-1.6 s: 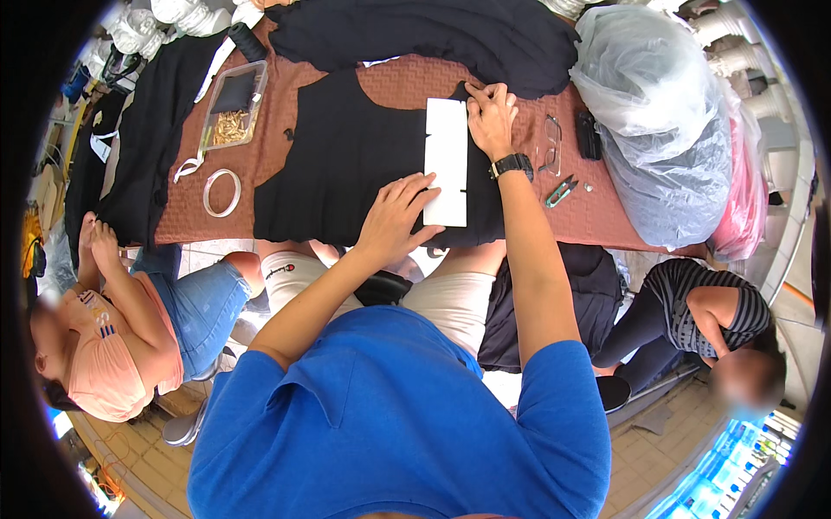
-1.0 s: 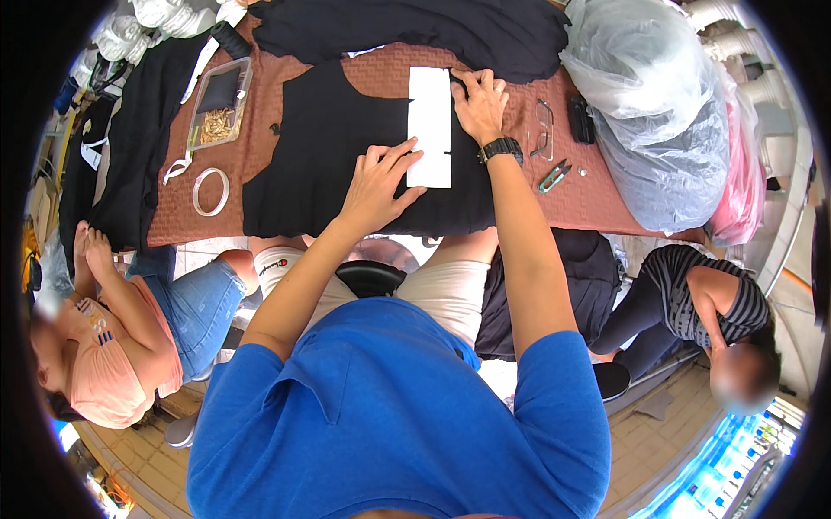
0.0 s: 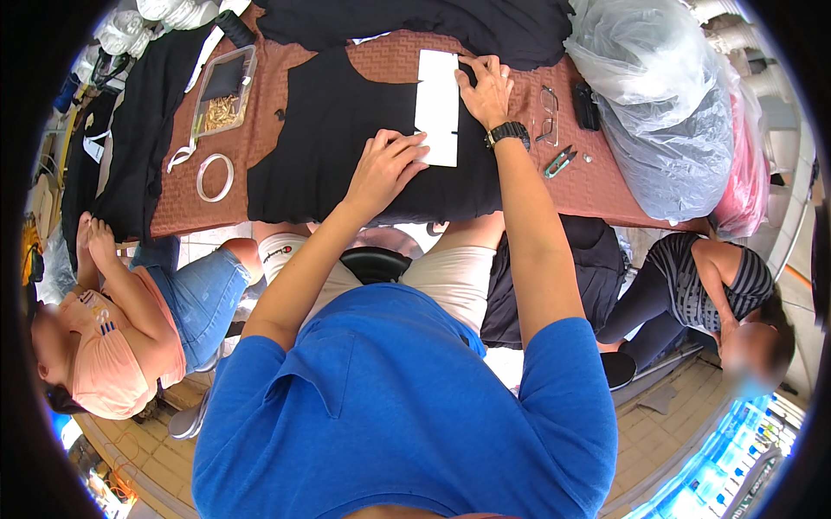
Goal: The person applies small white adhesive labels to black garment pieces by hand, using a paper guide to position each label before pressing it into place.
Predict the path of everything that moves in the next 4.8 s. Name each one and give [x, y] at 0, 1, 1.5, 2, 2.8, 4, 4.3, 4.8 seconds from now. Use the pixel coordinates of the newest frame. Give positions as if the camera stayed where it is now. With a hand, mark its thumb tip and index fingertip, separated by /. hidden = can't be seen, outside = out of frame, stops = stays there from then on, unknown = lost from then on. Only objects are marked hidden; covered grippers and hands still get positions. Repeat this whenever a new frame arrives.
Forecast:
left hand: [423, 167]/[425, 151] [422, 166]/[425, 150] [422, 166]/[424, 151] [423, 165]/[424, 151] [422, 164]/[424, 151] [419, 163]/[423, 146] [422, 164]/[426, 147] [437, 155]/[440, 137]

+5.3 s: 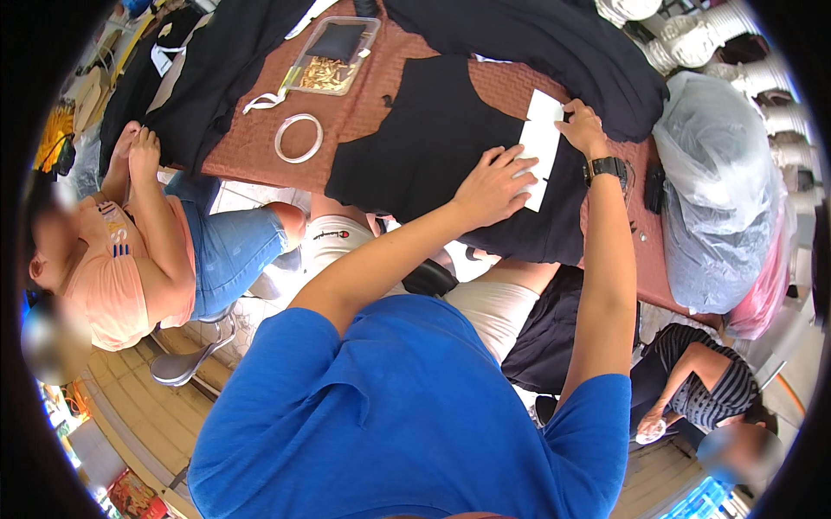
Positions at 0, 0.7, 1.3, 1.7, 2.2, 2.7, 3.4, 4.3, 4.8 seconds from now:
small gold metal label: hidden hidden hidden [473, 109] [545, 170] [549, 175] [543, 176] [543, 176] hidden
right hand: [555, 123]/[565, 107] [331, 74]/[327, 74] [323, 64]/[321, 64] [479, 113]/[477, 111] [555, 177]/[549, 170] [554, 181]/[553, 176] [548, 176]/[547, 177] [546, 175]/[553, 181] [495, 117]/[506, 114]

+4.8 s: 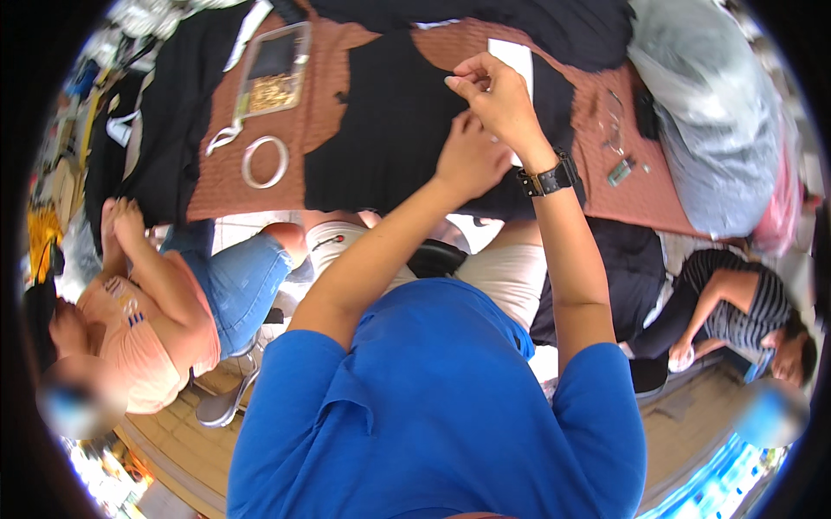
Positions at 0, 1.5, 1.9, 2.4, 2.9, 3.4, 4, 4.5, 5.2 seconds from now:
white notched paper guide: [515, 75] [515, 75] [515, 75] [515, 75] [515, 75] [515, 75] [515, 75] [515, 75] [510, 102]
left hand: [508, 155]/[513, 133] [507, 150]/[523, 129] [506, 149]/[520, 129] [506, 149]/[521, 130] [506, 149]/[521, 130] [506, 148]/[523, 128] [506, 148]/[522, 128] [507, 149]/[518, 126] [500, 106]/[468, 83]
right hand: [452, 82]/[463, 75] [534, 123]/[534, 121] [527, 123]/[529, 120] [529, 124]/[532, 109] [531, 123]/[530, 105] [531, 121]/[530, 103] [544, 131]/[548, 112] [542, 140]/[544, 125] [537, 148]/[535, 131]

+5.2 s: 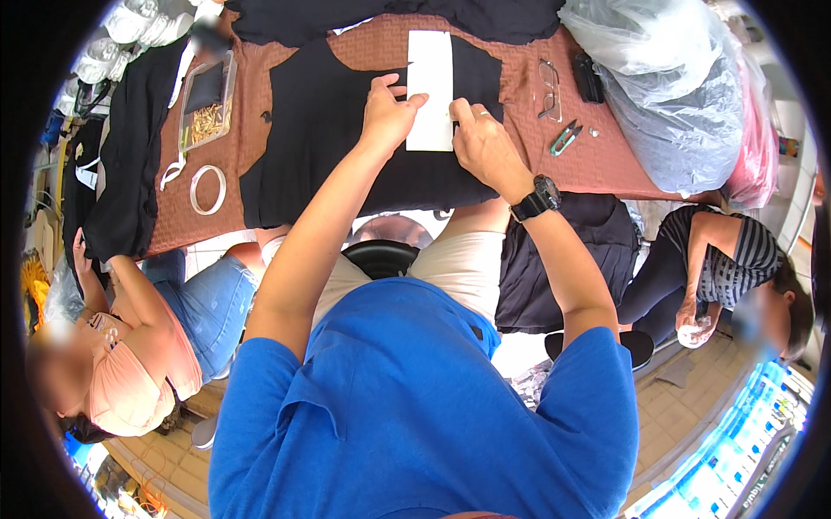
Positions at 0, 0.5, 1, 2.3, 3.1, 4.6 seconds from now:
white notched paper guide: [430, 90] [436, 87] [446, 20] [547, 27] stops
left hand: [425, 95]/[393, 79] [425, 92]/[409, 88] [423, 32]/[414, 28] [430, 122]/[446, 114] [444, 135]/[449, 122] [447, 141]/[456, 116]
right hand: [465, 131]/[460, 114] [464, 131]/[461, 114] [457, 139]/[456, 122] [433, 169]/[441, 144] [455, 108]/[462, 100] [522, 88]/[530, 68]

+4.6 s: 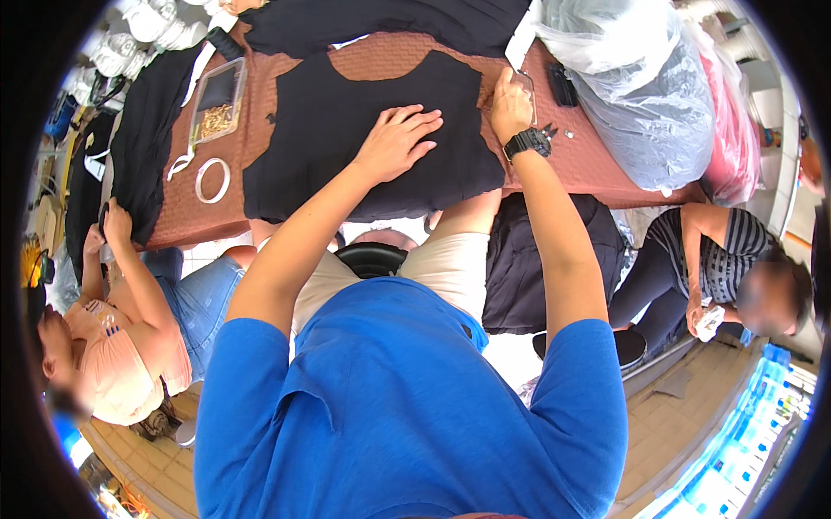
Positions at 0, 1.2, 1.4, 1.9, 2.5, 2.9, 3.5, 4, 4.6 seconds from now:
black sleeveless garment: [357, 140] [367, 145] [365, 143] [334, 72] [356, 155] [358, 160] [356, 158] [356, 163] [348, 158]
small gold metal label: hidden [429, 117] [424, 121] outside [402, 141] [394, 125] [370, 106] [378, 117] [360, 88]
small white adhesive tape piece: hidden [430, 117] [425, 121] outside [402, 141] [394, 125] [370, 105] [379, 117] [360, 88]
left hand: [431, 144]/[440, 122] [289, 89]/[278, 83] [287, 84]/[283, 73] outside [295, 117]/[287, 97] [369, 92]/[358, 86] [349, 97]/[325, 74] [361, 117]/[378, 104] [325, 108]/[354, 67]
right hand: [502, 98]/[508, 79] [471, 96]/[474, 97] [466, 108]/[469, 107] outside [510, 95]/[509, 92] [754, 353]/[762, 340] [423, 112]/[426, 111] [426, 114]/[427, 116] [390, 106]/[382, 100]

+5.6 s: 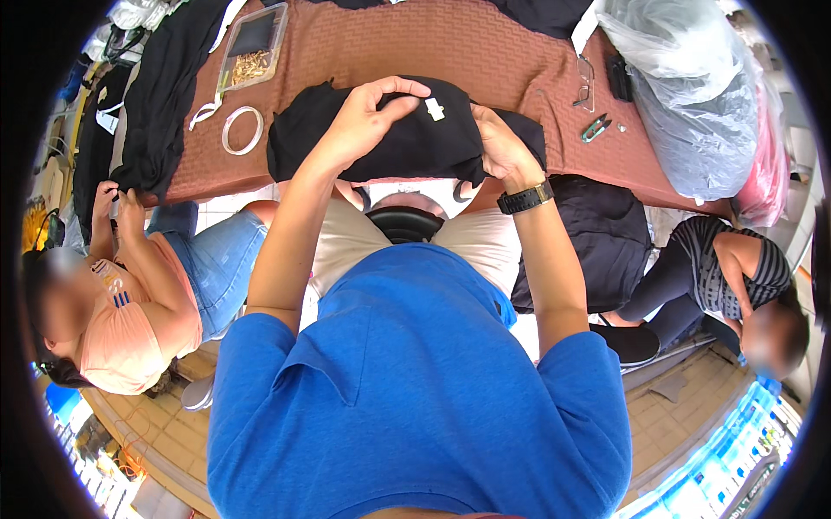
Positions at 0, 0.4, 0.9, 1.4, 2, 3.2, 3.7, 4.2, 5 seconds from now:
small gold metal label: [435, 109] [437, 107] [429, 100] [424, 100] [426, 104] [409, 98] [394, 94] [428, 87] [420, 95]
small white adhesive tape piece: [434, 109] [437, 106] [427, 100] [420, 100] [421, 103] [405, 96] [391, 93] [423, 86] [415, 94]
left hand: [414, 101]/[422, 102] [426, 107]/[436, 91] [426, 101]/[427, 81] [422, 100]/[421, 76] [421, 106]/[423, 79] [408, 99]/[408, 75] [391, 94]/[391, 70] [421, 92]/[421, 64] [415, 98]/[414, 65]
right hand: [447, 119]/[436, 111] [445, 124]/[433, 114] [450, 126]/[434, 100] [452, 125]/[435, 96] [453, 132]/[433, 97] [761, 175]/[751, 164] unknown

